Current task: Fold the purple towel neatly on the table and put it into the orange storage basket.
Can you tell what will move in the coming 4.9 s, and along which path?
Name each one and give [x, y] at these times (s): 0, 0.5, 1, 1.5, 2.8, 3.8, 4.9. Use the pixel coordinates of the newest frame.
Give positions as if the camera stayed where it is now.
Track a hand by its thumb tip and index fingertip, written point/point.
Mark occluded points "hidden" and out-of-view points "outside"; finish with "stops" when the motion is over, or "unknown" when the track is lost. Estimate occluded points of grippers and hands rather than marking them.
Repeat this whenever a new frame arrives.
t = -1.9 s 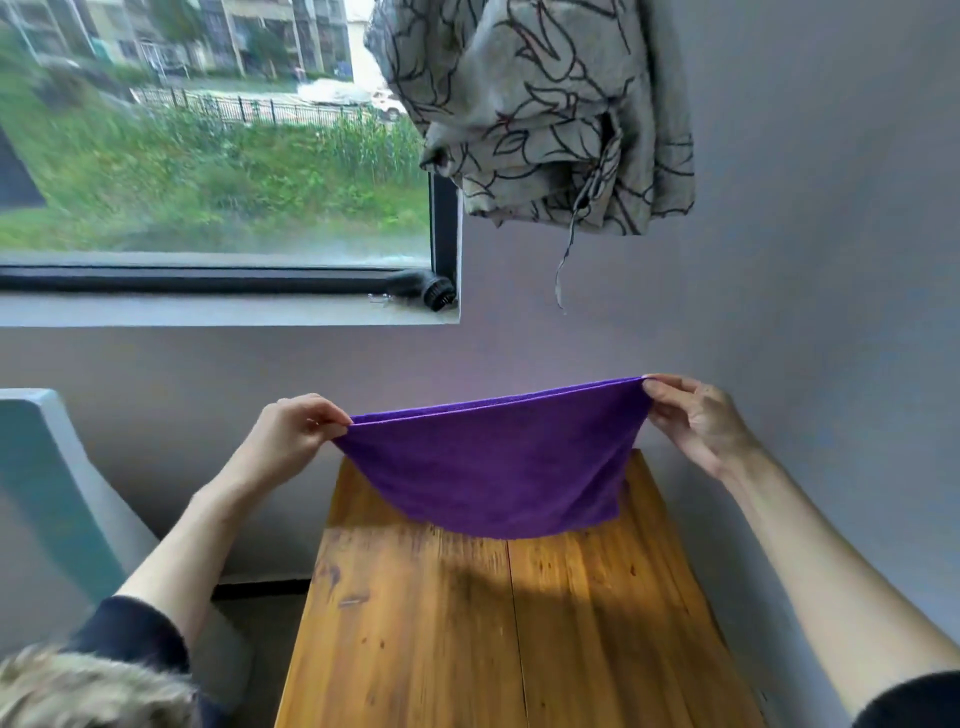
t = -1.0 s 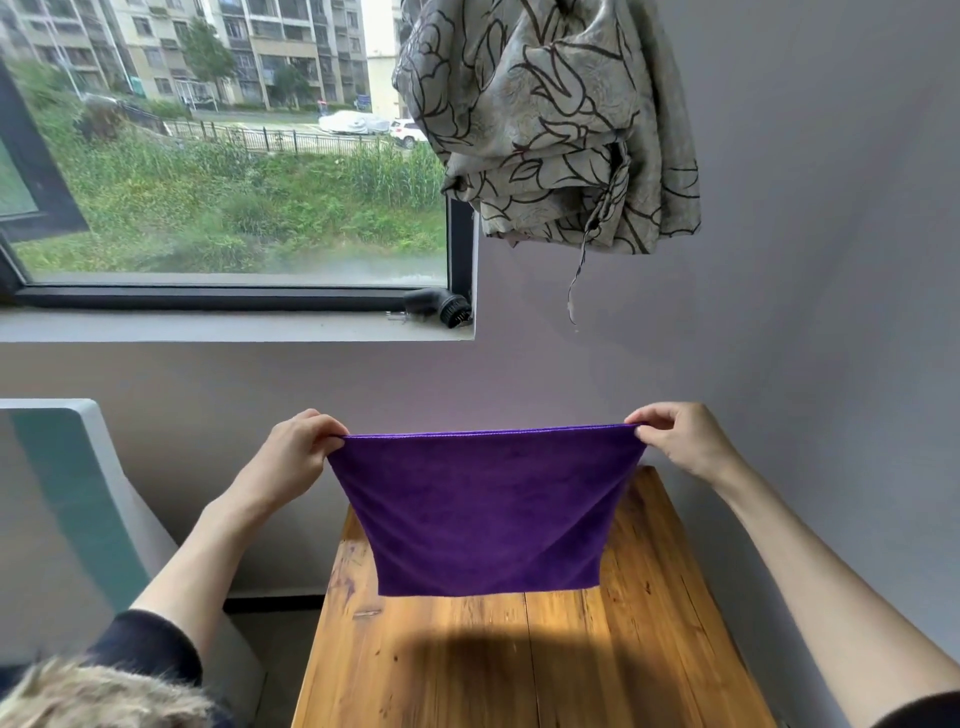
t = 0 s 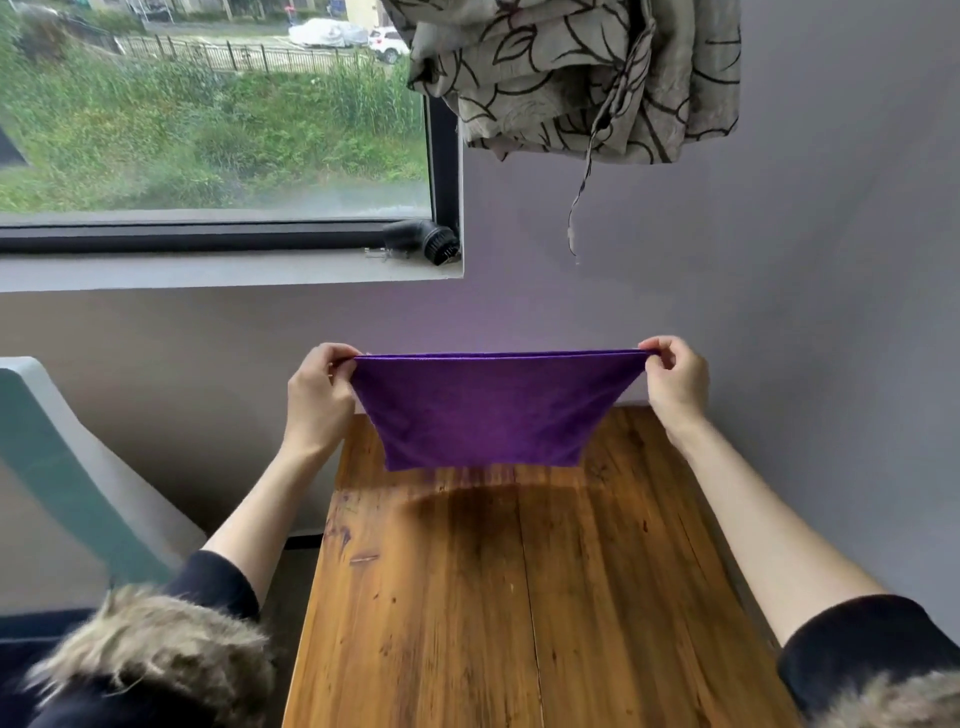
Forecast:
purple towel: [492, 408] [486, 605] [491, 650] [488, 633] [487, 634] [462, 603] [523, 605]
left hand: [348, 361]/[361, 357] [359, 648]/[366, 657] [363, 619]/[373, 622] [383, 564]/[389, 567] [371, 621]/[361, 611] [367, 579]/[360, 579] [569, 592]/[562, 582]
right hand: [657, 361]/[638, 347] [632, 634]/[621, 628] [624, 616]/[615, 616] [600, 562]/[597, 563] [528, 634]/[534, 595] [466, 625]/[478, 583] [585, 631]/[573, 628]

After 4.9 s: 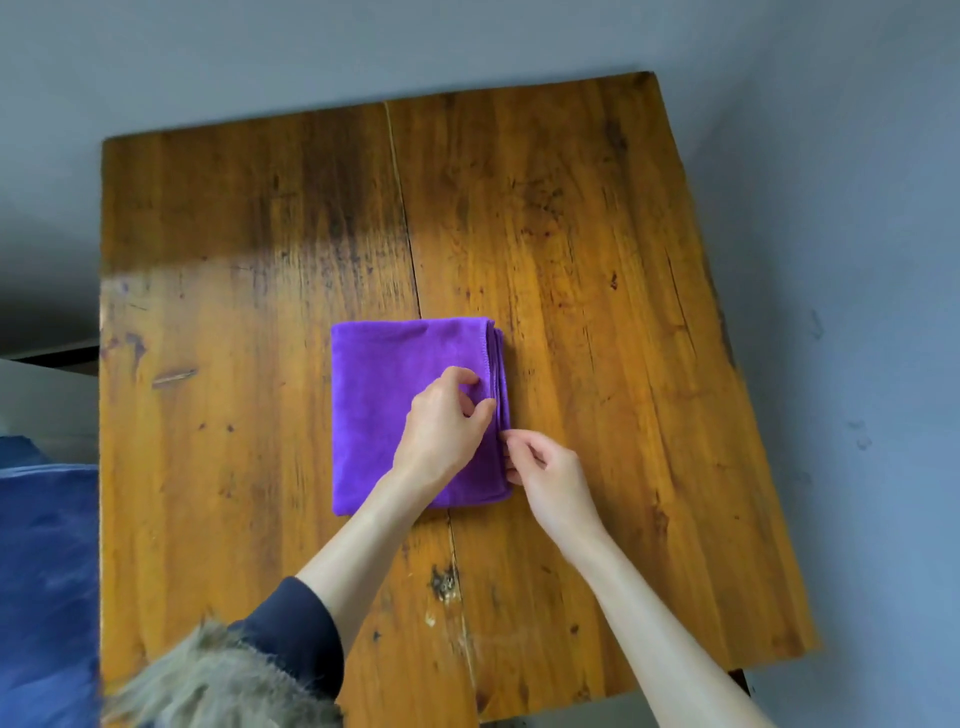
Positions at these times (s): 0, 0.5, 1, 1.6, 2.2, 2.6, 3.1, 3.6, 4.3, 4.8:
purple towel: [418, 414] [422, 416] [429, 417] [430, 418] [431, 416] [434, 415] [427, 453] [281, 578] outside outside
left hand: [486, 392]/[478, 376] [416, 438]/[409, 386] [397, 386]/[404, 340] [414, 401]/[405, 345] [369, 430]/[364, 383] [347, 403]/[331, 385] [350, 463]/[339, 428] [165, 647]/[122, 610] outside outside
right hand: [510, 438]/[496, 431] [491, 433]/[495, 437] [458, 393]/[450, 343] [456, 390]/[466, 338] [478, 419]/[498, 377] [484, 393]/[512, 391] [465, 426]/[479, 420] [311, 554]/[303, 523] outside outside

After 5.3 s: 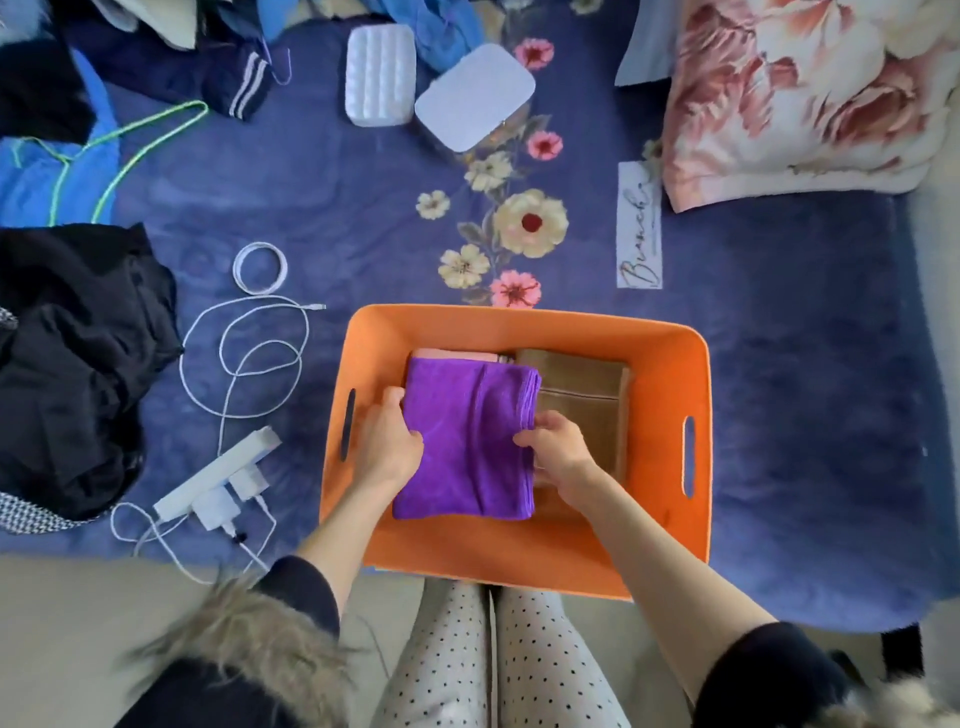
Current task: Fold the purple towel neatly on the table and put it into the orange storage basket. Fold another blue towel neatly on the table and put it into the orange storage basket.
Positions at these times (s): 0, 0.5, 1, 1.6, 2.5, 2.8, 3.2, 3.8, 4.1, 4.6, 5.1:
purple towel: [466, 438] [457, 414] [457, 417] [458, 420] [458, 420] hidden hidden hidden hidden hidden hidden
left hand: [408, 429]/[400, 393] [397, 398]/[398, 365] [441, 462]/[452, 362] [451, 434]/[452, 371] [817, 538]/[899, 481] outside unknown
right hand: [518, 444]/[517, 428] [503, 413]/[506, 407] [482, 446]/[487, 364] [486, 426]/[490, 374] outside outside unknown

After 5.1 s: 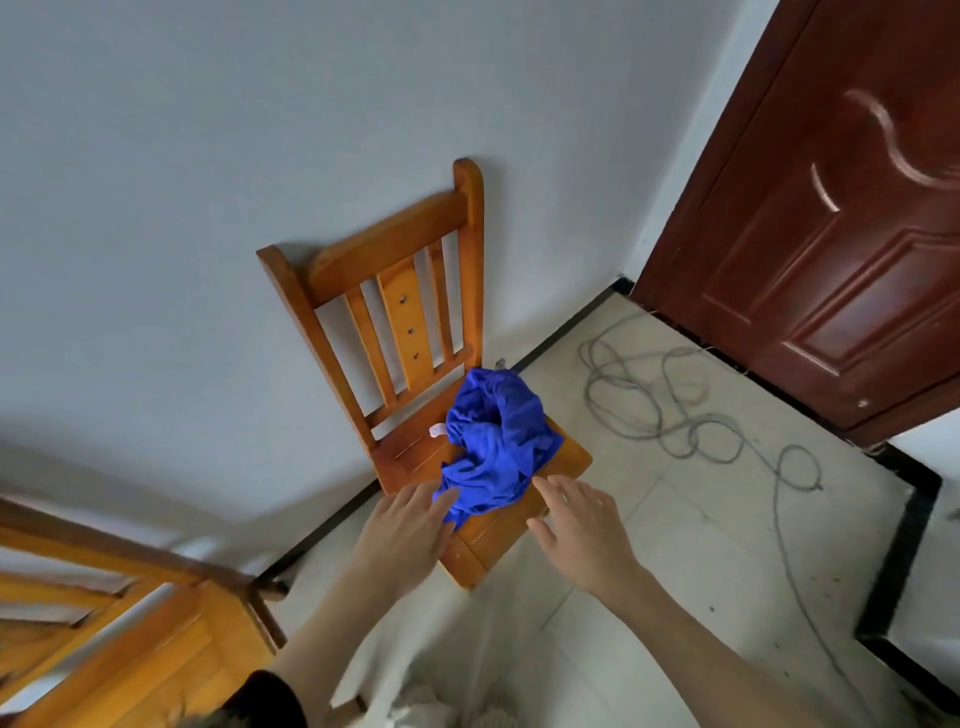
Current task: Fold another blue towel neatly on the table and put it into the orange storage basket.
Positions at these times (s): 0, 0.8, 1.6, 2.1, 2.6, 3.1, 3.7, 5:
blue towel: [504, 432] [504, 422] [542, 341] [565, 253] [450, 308] [44, 590] hidden hidden
left hand: [456, 515]/[460, 476] [473, 481]/[477, 462] [508, 322]/[516, 312] [555, 144]/[572, 124] [402, 150]/[397, 162] outside unknown
right hand: [528, 511]/[534, 467] [526, 446]/[530, 461] [567, 274]/[557, 269] [577, 102]/[559, 105] [426, 95]/[412, 108] outside unknown

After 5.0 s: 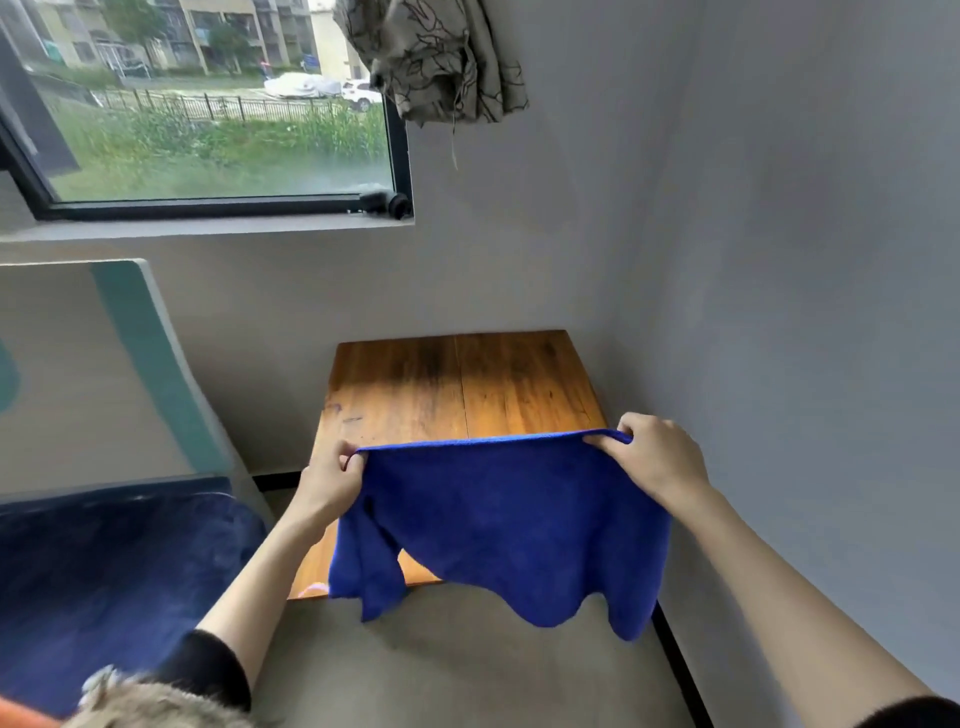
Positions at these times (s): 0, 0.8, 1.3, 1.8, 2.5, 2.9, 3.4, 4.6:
blue towel: [502, 518] [489, 418] [485, 438] [474, 437] [445, 438] [442, 435] [443, 436] [453, 440]
left hand: [356, 451]/[362, 460] [401, 363]/[406, 360] [396, 465]/[383, 457] [365, 463]/[364, 466] [374, 433]/[365, 414] [366, 431]/[360, 400] [361, 466]/[354, 446] [539, 497]/[540, 465]
right hand: [588, 425]/[625, 448] [545, 346]/[543, 345] [465, 434]/[468, 423] [432, 470]/[444, 446] [399, 467]/[414, 430] [372, 492]/[385, 443] [364, 515]/[372, 459] [621, 478]/[628, 478]

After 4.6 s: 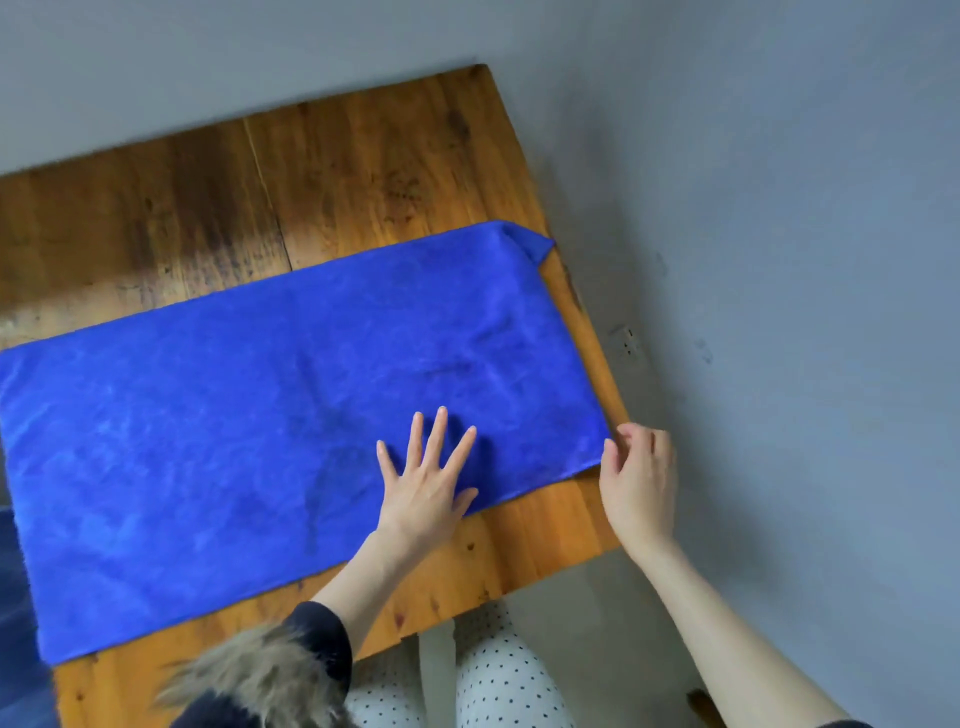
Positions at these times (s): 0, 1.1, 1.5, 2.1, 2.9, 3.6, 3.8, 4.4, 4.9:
blue towel: [293, 428] [314, 424] [320, 420] [365, 399] [445, 413] [366, 436] [252, 482] [202, 502] [255, 472]
left hand: [472, 485]/[469, 424] [471, 483]/[480, 430] [505, 398]/[516, 353] [605, 386]/[618, 385] [560, 212]/[560, 216] [410, 251]/[423, 249] [247, 285]/[274, 281] outside/[20, 407] [143, 467]/[118, 444]
right hand: [609, 444]/[620, 435] [623, 420]/[618, 431] [635, 422]/[621, 407] [633, 421]/[627, 407] [672, 406]/[664, 413] [561, 422]/[557, 416] [408, 501]/[397, 501] [139, 638]/[132, 641] [288, 488]/[291, 421]

